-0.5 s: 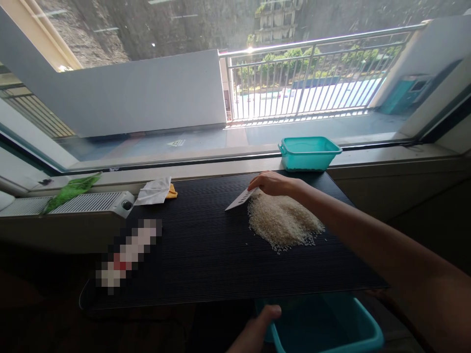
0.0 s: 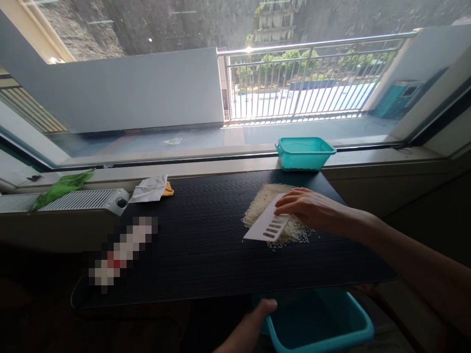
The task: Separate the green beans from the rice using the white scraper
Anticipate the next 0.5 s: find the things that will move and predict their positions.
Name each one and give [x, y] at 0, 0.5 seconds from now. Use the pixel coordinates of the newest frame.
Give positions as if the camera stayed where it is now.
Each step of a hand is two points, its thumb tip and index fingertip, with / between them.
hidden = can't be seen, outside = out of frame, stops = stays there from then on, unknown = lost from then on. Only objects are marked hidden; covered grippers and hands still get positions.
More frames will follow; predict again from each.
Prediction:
white slotted scraper: [269, 223] [302, 195]
right hand: [292, 208]/[271, 215] [334, 196]/[316, 190]

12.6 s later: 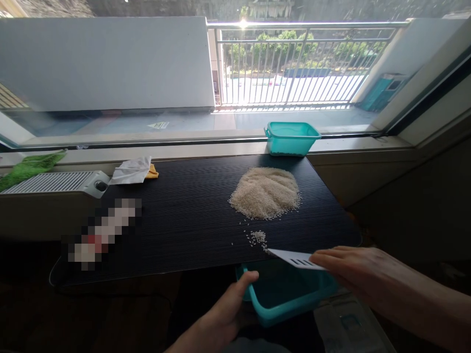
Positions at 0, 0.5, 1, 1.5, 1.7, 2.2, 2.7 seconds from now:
white slotted scraper: hidden [281, 241] [264, 227] [266, 269] [260, 257] [292, 272] [320, 170]
teal plastic tub: [288, 291] [286, 289] [281, 291] [269, 294] [271, 291] [275, 294] [318, 282]
left hand: [254, 269]/[263, 278] [250, 273]/[258, 279] [246, 275]/[252, 279] [239, 275]/[247, 276] [238, 275]/[246, 275] [245, 272]/[255, 279] [283, 259]/[288, 270]

